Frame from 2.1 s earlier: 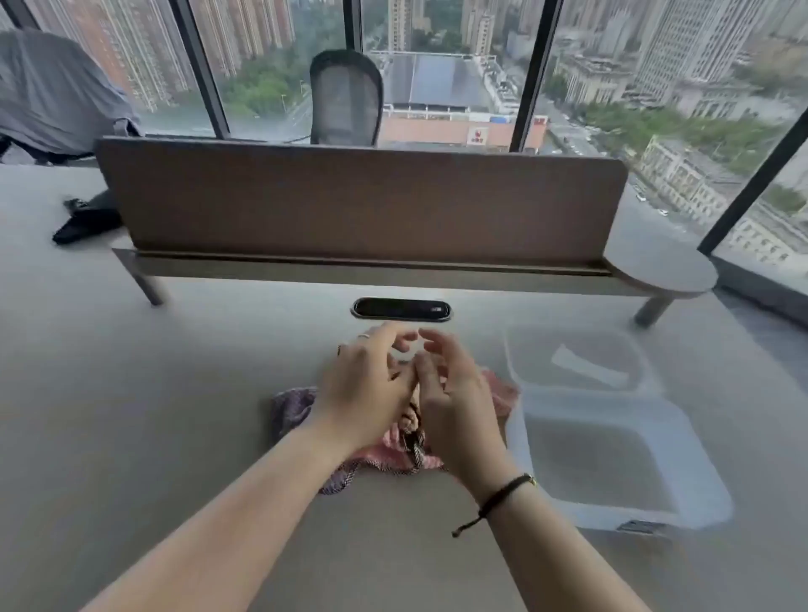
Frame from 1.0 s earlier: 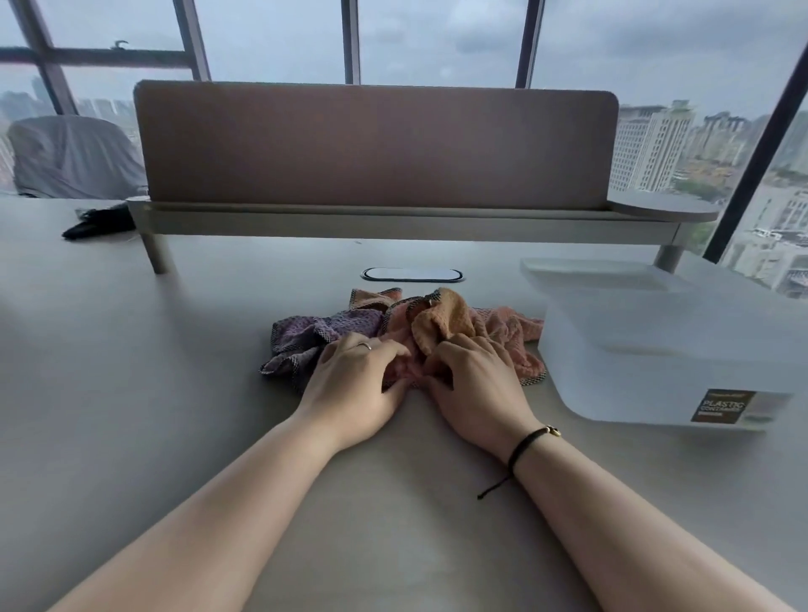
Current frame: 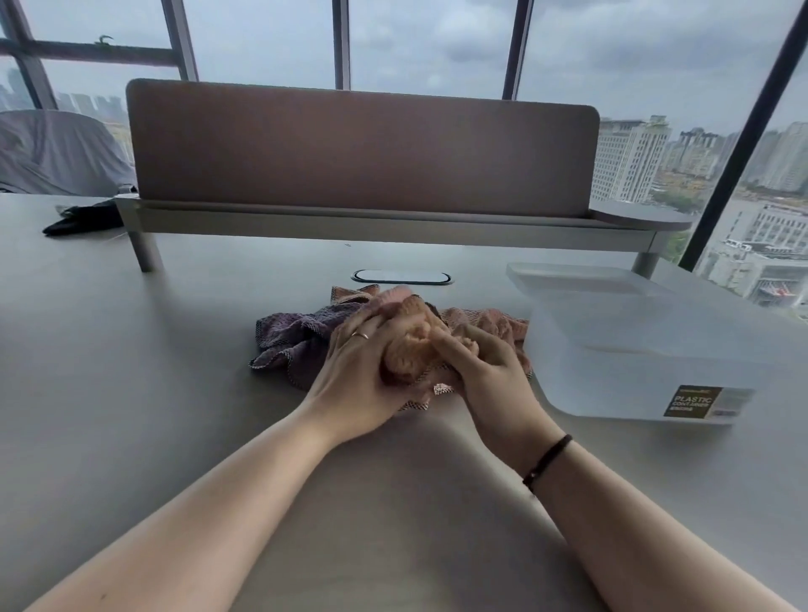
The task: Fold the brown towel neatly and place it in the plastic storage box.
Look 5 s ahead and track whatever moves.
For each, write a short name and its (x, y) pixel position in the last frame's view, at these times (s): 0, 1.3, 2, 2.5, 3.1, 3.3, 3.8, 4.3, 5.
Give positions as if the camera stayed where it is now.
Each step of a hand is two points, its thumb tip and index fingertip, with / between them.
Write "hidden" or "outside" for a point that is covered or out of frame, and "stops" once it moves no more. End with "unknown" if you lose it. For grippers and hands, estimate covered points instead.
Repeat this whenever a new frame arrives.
light orange-brown towel: (417, 347) (420, 373) (431, 409) (387, 382) (425, 361) (413, 436) (414, 491) (401, 469) (394, 488)
left hand: (434, 390)/(420, 307) (389, 350)/(397, 335) (416, 413)/(430, 347) (327, 302)/(347, 320) (334, 303)/(330, 326) (297, 273)/(354, 290) (321, 397)/(322, 360) (308, 388)/(318, 373) (317, 427)/(311, 418)
right hand: (427, 332)/(425, 352) (450, 345)/(453, 364) (441, 329)/(441, 366) (450, 396)/(428, 386) (511, 296)/(473, 287) (522, 278)/(479, 283) (457, 367)/(466, 388) (482, 371)/(463, 373) (458, 413)/(475, 436)

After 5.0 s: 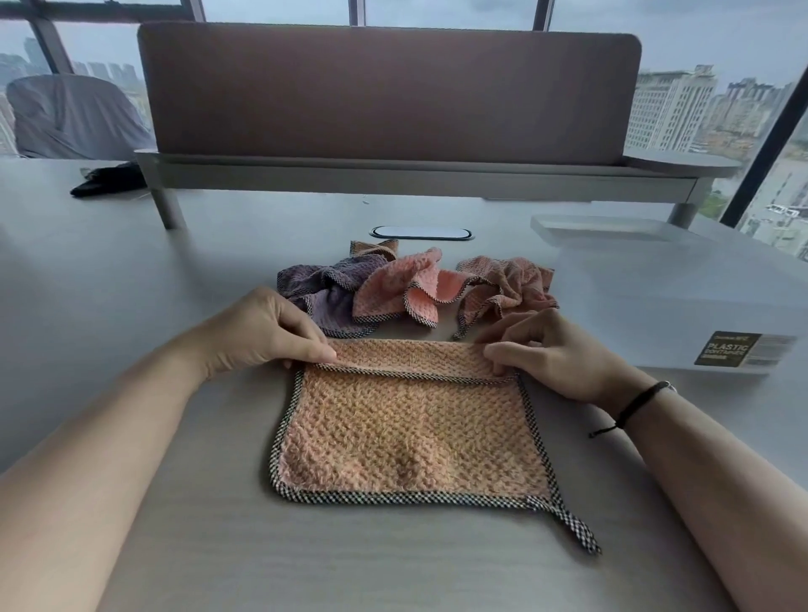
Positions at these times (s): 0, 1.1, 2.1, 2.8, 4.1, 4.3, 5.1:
light orange-brown towel: (414, 423) (403, 422) (403, 385) (418, 379) (414, 446) (407, 425) (395, 408)
left hand: (338, 362)/(332, 357) (391, 383)/(384, 372) (369, 378)/(380, 370) (354, 380)/(352, 367) (398, 383)/(405, 329) (387, 359)/(385, 315) (380, 386)/(371, 383)
right hand: (478, 355)/(495, 378) (422, 476)/(442, 444) (459, 427)/(433, 367) (495, 379)/(502, 374) (424, 506)/(378, 351) (420, 487)/(374, 343) (463, 489)/(421, 457)

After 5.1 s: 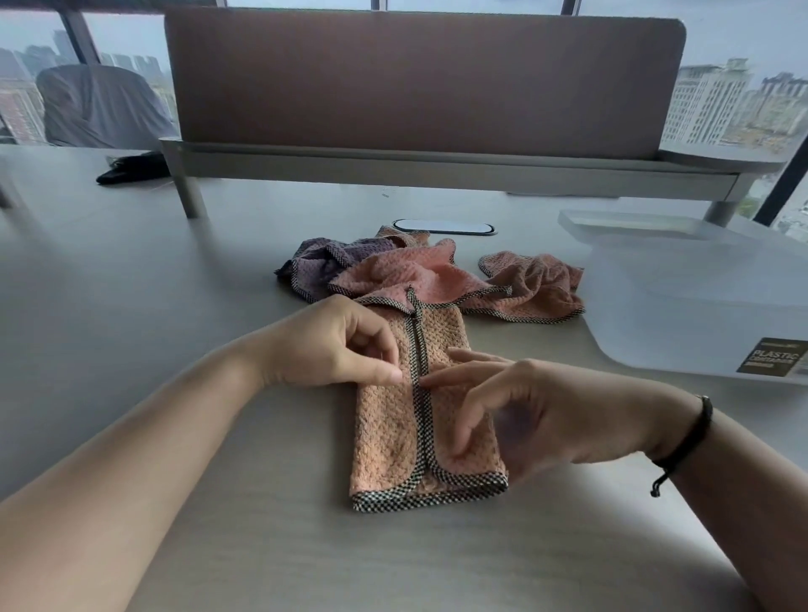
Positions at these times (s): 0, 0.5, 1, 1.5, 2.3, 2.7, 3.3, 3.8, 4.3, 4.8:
light orange-brown towel: (420, 406) (423, 405) (439, 386) (441, 384) (436, 381) (433, 365) (441, 356) (449, 387) (445, 390) (442, 390)
left hand: (405, 382)/(395, 379) (346, 465)/(396, 432) (432, 399)/(401, 407) (428, 408)/(427, 387) (417, 428)/(413, 401) (417, 452)/(421, 394) (410, 395)/(414, 380) (417, 398)/(415, 390) (409, 401)/(402, 367) (423, 403)/(430, 387)
right hand: (491, 493)/(448, 458) (494, 442)/(498, 434) (482, 391)/(496, 395) (477, 399)/(499, 396) (471, 469)/(456, 412) (471, 397)/(472, 396) (488, 398)/(480, 381) (480, 407)/(481, 380) (468, 394)/(489, 372) (463, 443)/(453, 389)

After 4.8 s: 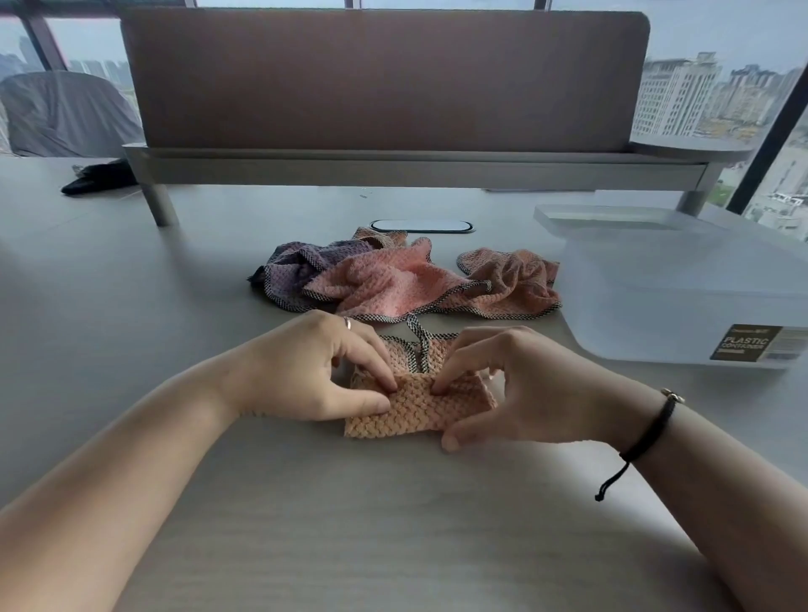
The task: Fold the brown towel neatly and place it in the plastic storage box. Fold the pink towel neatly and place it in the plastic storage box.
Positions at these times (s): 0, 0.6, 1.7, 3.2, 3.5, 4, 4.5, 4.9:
light orange-brown towel: (417, 394) (420, 370) (422, 347) (610, 273) (597, 291) (605, 298) (609, 286) (612, 275)
left hand: (398, 409)/(405, 391) (391, 386)/(398, 369) (401, 333)/(375, 323) (608, 259)/(615, 260) (594, 275)/(597, 271) (603, 310)/(601, 301) (468, 226)/(489, 220) (401, 341)/(396, 302)
right hand: (439, 447)/(429, 392) (447, 421)/(435, 353) (451, 333)/(471, 343) (646, 295)/(627, 304) (641, 299)/(622, 312) (628, 315)/(637, 319) (531, 211)/(535, 211) (438, 315)/(455, 286)

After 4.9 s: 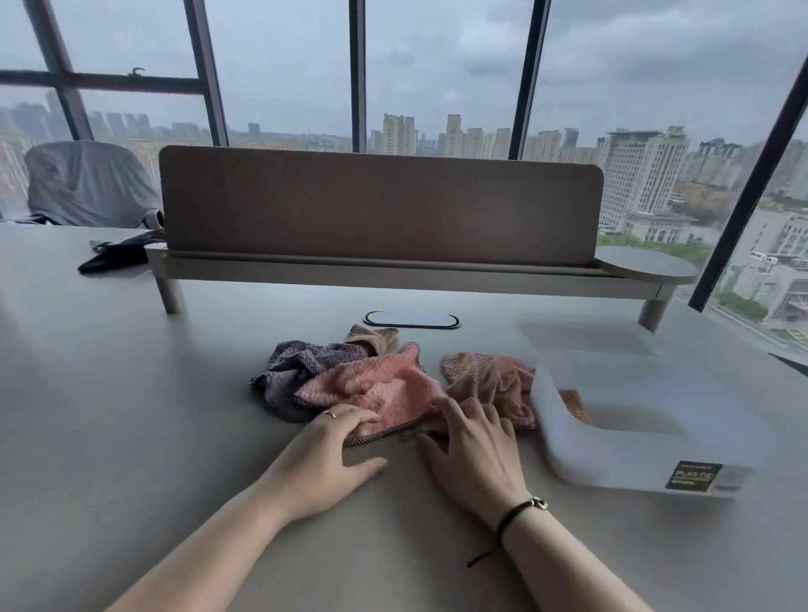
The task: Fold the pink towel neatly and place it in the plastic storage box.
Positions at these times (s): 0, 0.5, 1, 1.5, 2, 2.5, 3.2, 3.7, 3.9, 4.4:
pink towel: (376, 389) (369, 394) (376, 405) (372, 431) (388, 571) (379, 575) (379, 575) (379, 581) (375, 582) (374, 587)
left hand: (385, 464)/(382, 422) (369, 422)/(373, 416) (344, 423)/(352, 405) (252, 304)/(262, 296) (306, 469)/(304, 463) (300, 478)/(292, 467) (288, 490)/(298, 488) (386, 590)/(388, 482) (383, 611)/(385, 484) (380, 585)/(383, 488)
right hand: (420, 437)/(437, 404) (429, 434)/(448, 431) (446, 432)/(450, 417) (573, 349)/(584, 363) (476, 444)/(480, 448) (486, 460)/(488, 485) (467, 520)/(480, 518) (377, 545)/(395, 477) (364, 579)/(388, 479) outside/(381, 526)

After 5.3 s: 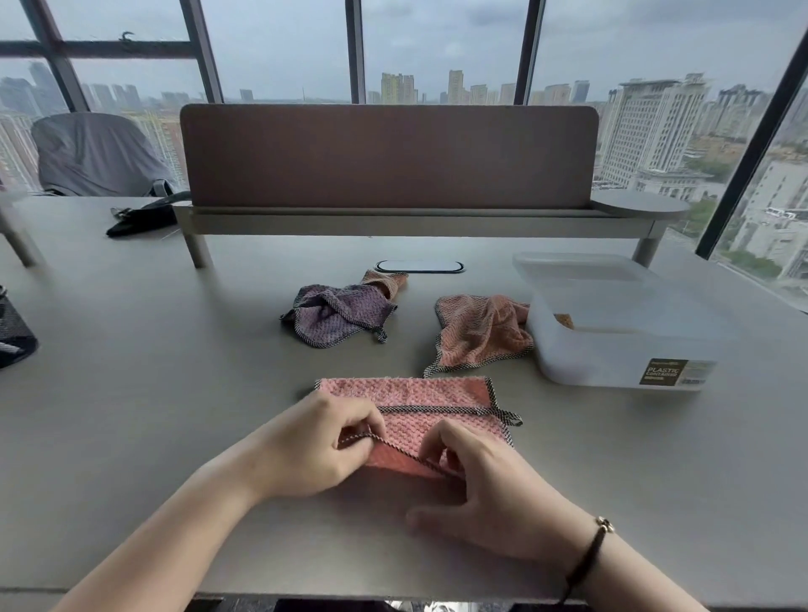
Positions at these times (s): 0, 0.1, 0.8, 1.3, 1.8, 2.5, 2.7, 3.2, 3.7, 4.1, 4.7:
pink towel: (407, 425) (407, 423) (400, 416) (399, 413) (392, 455) (395, 422) (397, 423) (401, 425) (399, 426) (398, 415) (396, 401)
left hand: (372, 442)/(384, 441) (369, 431)/(376, 431) (345, 432)/(344, 403) (354, 422)/(357, 415) (379, 490)/(391, 472) (391, 435)/(386, 364) (396, 455)/(387, 363) (403, 474)/(408, 398) (405, 480)/(413, 406) (386, 520)/(384, 470) (377, 427)/(373, 415)
right hand: (412, 512)/(429, 463) (435, 477)/(437, 445) (465, 414)/(478, 393) (408, 420)/(446, 428) (373, 424)/(404, 402) (383, 441)/(391, 379) (394, 481)/(402, 390) (431, 429)/(413, 406) (452, 496)/(420, 469) (427, 463)/(439, 458) (417, 415)/(436, 422)

